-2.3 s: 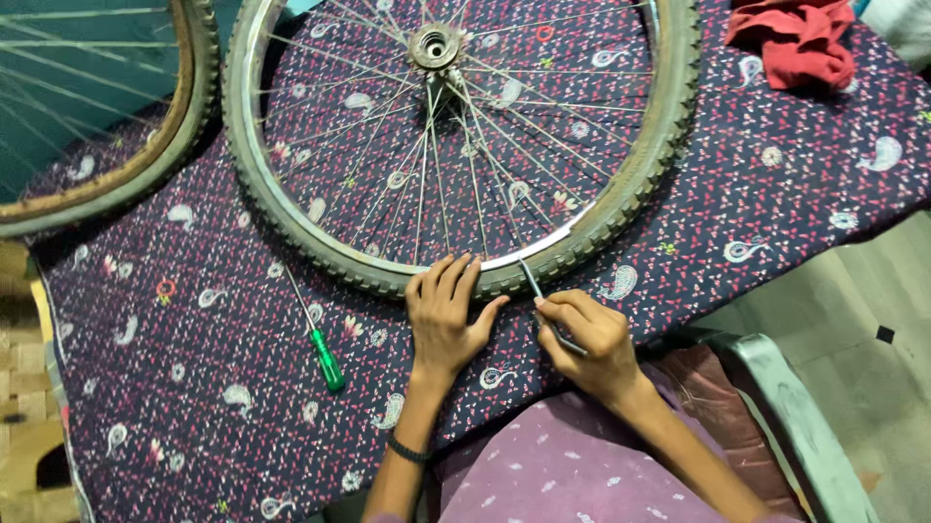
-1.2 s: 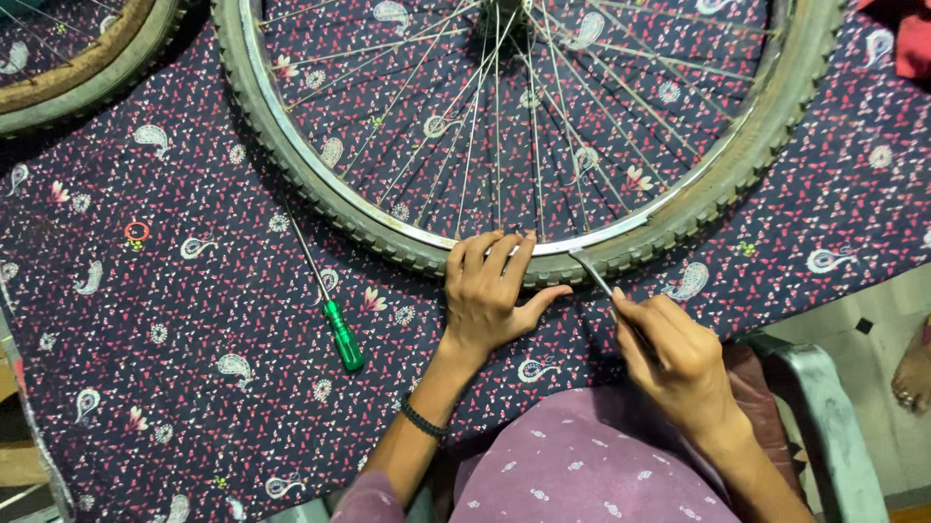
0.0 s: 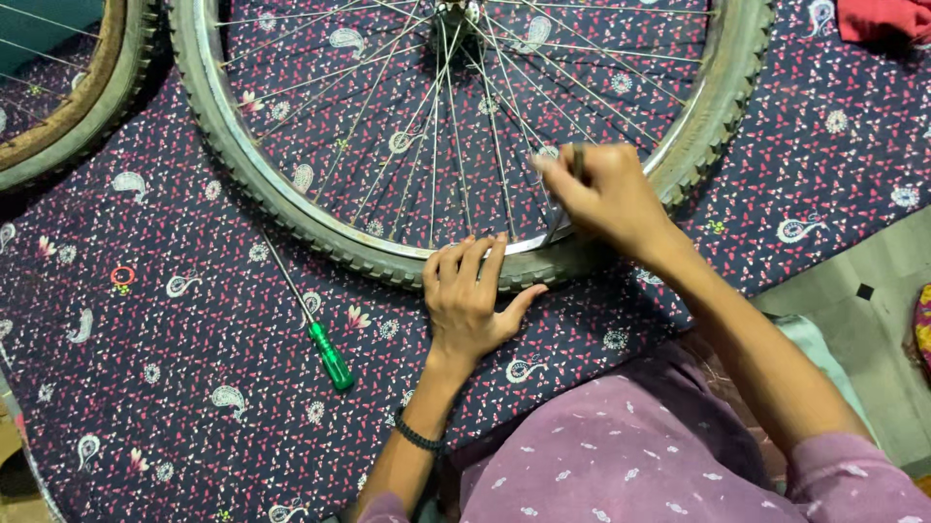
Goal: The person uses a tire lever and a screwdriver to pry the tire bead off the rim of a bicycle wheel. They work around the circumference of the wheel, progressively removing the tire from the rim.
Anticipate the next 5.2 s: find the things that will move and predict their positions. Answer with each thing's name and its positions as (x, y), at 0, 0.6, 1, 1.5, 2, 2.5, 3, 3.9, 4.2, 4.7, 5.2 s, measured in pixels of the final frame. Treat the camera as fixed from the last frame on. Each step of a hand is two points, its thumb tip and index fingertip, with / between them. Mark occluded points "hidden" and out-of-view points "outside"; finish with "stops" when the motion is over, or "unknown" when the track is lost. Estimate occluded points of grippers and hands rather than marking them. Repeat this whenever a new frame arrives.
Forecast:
metal tire lever: (564, 200) (517, 214) (517, 202) (527, 207) (537, 202) (564, 193) (812, 167) (680, 207) (681, 195) (668, 200) (621, 150)
left hand: (542, 286)/(502, 236) (543, 292)/(534, 253) (554, 277)/(557, 239) (545, 280)/(538, 248) (537, 290)/(535, 260) (534, 294)/(527, 251) (534, 288)/(526, 247) (566, 267)/(553, 237) (570, 269)/(554, 239) (571, 269)/(560, 238) (575, 278)/(567, 243)
right hand: (543, 163)/(570, 201) (477, 155)/(501, 164) (478, 135)/(505, 149) (510, 192)/(533, 200) (531, 121)/(550, 146) (541, 167)/(564, 200) (894, 128)/(799, 192) (711, 175)/(694, 212) (708, 139)/(686, 197) (686, 157)/(681, 208) (603, 105)/(608, 104)

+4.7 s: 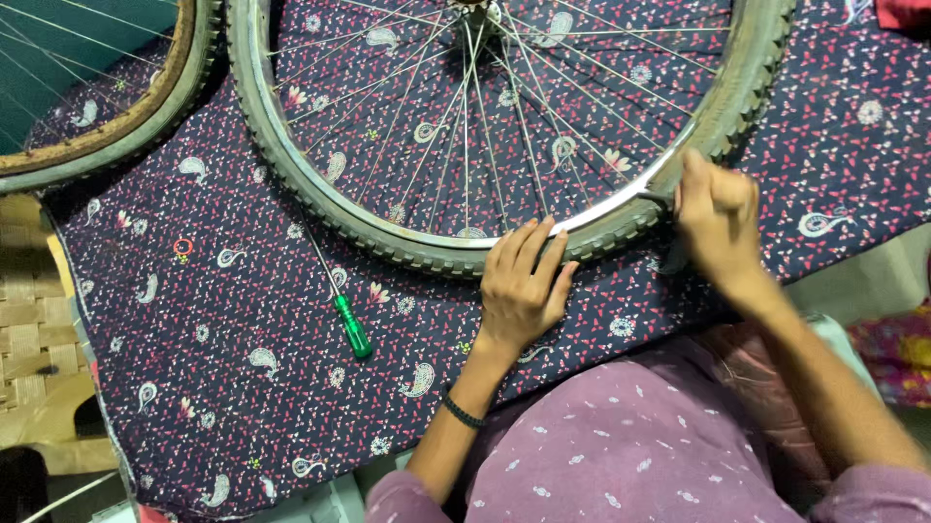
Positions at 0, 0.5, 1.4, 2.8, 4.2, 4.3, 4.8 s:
metal tire lever: (669, 200) (629, 152) (686, 247) (731, 180) (649, 144) (633, 165) (627, 203)
left hand: (570, 263)/(560, 231) (573, 272)/(566, 237) (567, 271)/(557, 234) (623, 251)/(590, 198) (630, 237)/(619, 176) (625, 235)/(619, 178) (590, 264)/(565, 202)
right hand: (687, 158)/(682, 210) (613, 106)/(619, 106) (675, 212)/(662, 234) (729, 191)/(732, 186) (678, 108)/(677, 126) (650, 160)/(640, 153) (622, 233)/(612, 189)

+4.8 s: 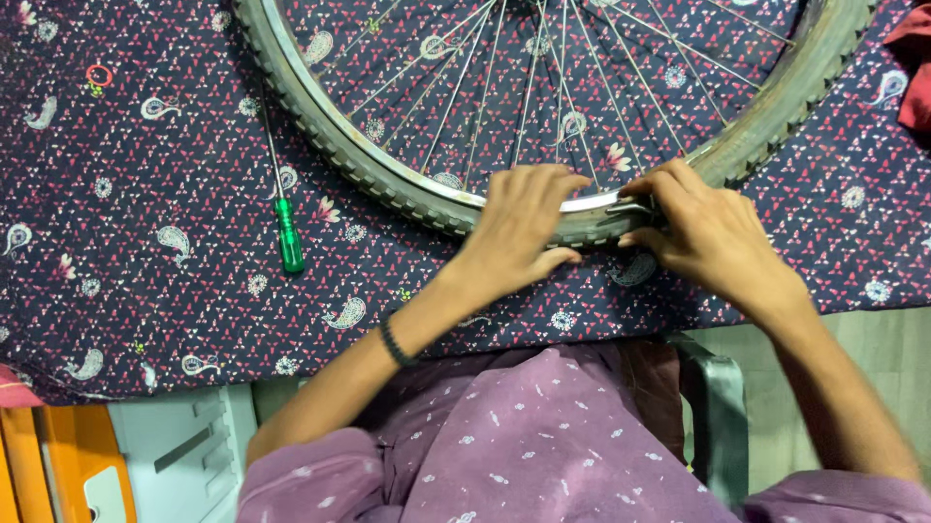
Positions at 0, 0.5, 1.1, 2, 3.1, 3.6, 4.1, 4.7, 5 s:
metal tire lever: (640, 211) (642, 233) (668, 276) (639, 272) (635, 262) (635, 267) (634, 274) (598, 275) (597, 277)
left hand: (580, 261)/(581, 189) (572, 192)/(548, 189) (569, 184)/(541, 178) (577, 240)/(594, 221) (555, 233)/(560, 222) (518, 232)/(529, 212) (504, 245)/(516, 224) (508, 247)/(529, 213) (448, 277)/(450, 216)
right hand: (622, 240)/(631, 191) (643, 231)/(643, 199) (642, 235)/(646, 213) (626, 233)/(629, 209) (616, 228)/(614, 202) (614, 232)/(613, 201) (616, 237)/(613, 208) (555, 259)/(550, 209) (553, 263)/(548, 226)

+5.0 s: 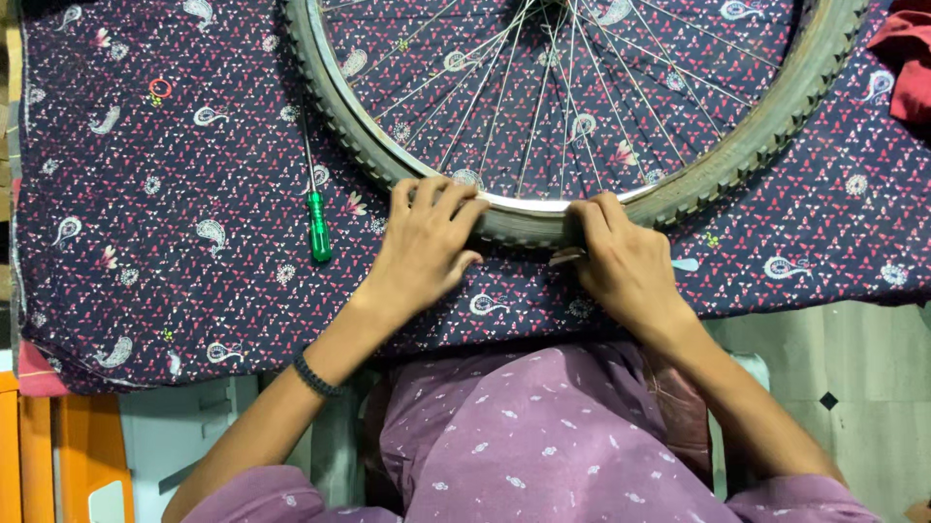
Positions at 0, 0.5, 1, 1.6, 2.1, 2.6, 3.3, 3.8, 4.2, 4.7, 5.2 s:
metal tire lever: (618, 260) (532, 224) (571, 245) (711, 281) (656, 231) (623, 235) (587, 264) (595, 285) (595, 259) (592, 263) (600, 231)
left hand: (479, 260)/(486, 198) (483, 247)/(473, 188) (501, 249)/(479, 183) (446, 225)/(450, 162) (506, 242)/(489, 193) (506, 241)/(486, 188) (511, 241)/(489, 189) (565, 265)/(577, 212) (581, 247)/(592, 229) (577, 261)/(579, 205) (572, 253)/(576, 211)
right hand: (576, 251)/(573, 213) (518, 267)/(547, 216) (539, 253)/(557, 217) (671, 238)/(701, 227) (771, 206)/(699, 255) (699, 254)/(646, 268) (623, 274)/(588, 285) (602, 240)/(589, 242) (563, 271)/(618, 244) (633, 342)/(610, 344) (673, 215)/(638, 267)

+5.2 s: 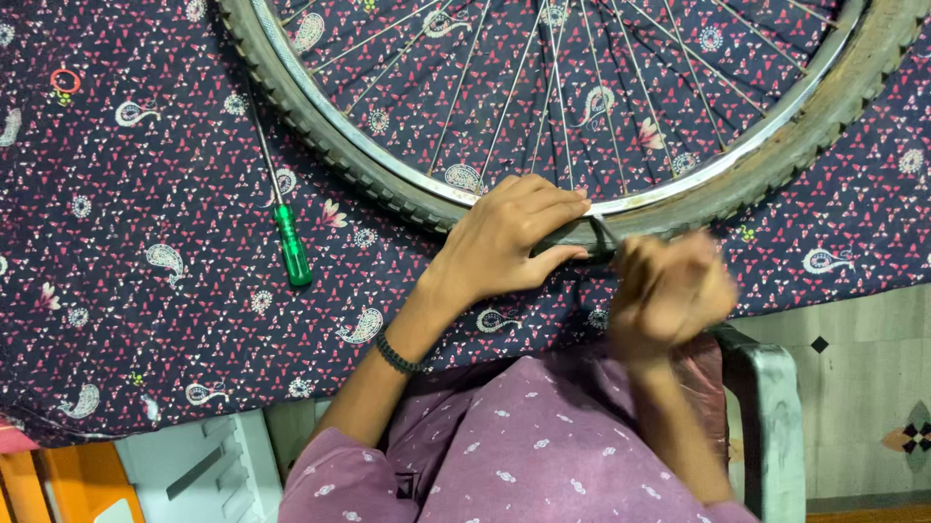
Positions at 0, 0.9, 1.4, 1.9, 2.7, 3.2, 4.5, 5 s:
metal tire lever: (618, 247) (599, 140) (615, 189) (618, 234) (569, 158) (572, 145) (582, 160) (585, 160)
green-handled screwdriver: (281, 206) (281, 206) (281, 206) (281, 206) (281, 206) (281, 206) (479, 314) (464, 212)
left hand: (580, 257)/(584, 206) (579, 265)/(578, 198) (563, 256)/(548, 190) (511, 242)/(492, 181) (512, 259)/(505, 194) (440, 230)/(410, 192) (489, 355)/(423, 325) (528, 183)/(531, 165)
right hand: (713, 238)/(662, 285) outside/(598, 48) (690, 86)/(670, 139) (738, 235)/(681, 277) (547, 6)/(558, 82) (572, 17)/(562, 72) (571, 17)/(563, 76) (582, 16)/(568, 72)

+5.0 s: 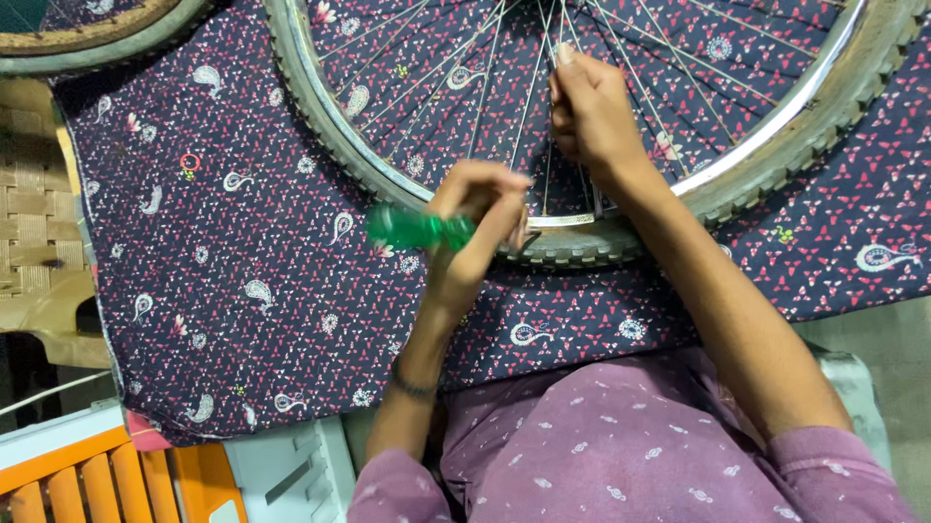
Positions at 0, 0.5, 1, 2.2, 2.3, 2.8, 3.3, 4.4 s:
metal tire lever: (592, 177) (590, 175) (595, 162) (574, 186) (572, 187) (579, 181) (583, 176) (565, 162)
green-handled screwdriver: (463, 231) (531, 118) (556, 113) (646, 269) (644, 261) (621, 207) (597, 94) (654, 146)
left hand: (515, 202)/(517, 186) (578, 176)/(585, 192) (590, 182)/(605, 185) (603, 114)/(625, 71) (613, 78)/(642, 71) (620, 69)/(648, 79) (612, 72)/(624, 72) (599, 63)/(630, 74)
right hand: (567, 54)/(565, 102) (576, 57)/(567, 76) (597, 38)/(586, 43) (802, 294)/(752, 287) (811, 286)/(751, 282) (734, 115)/(714, 168) outside/(636, 23) (744, 53)/(733, 81)

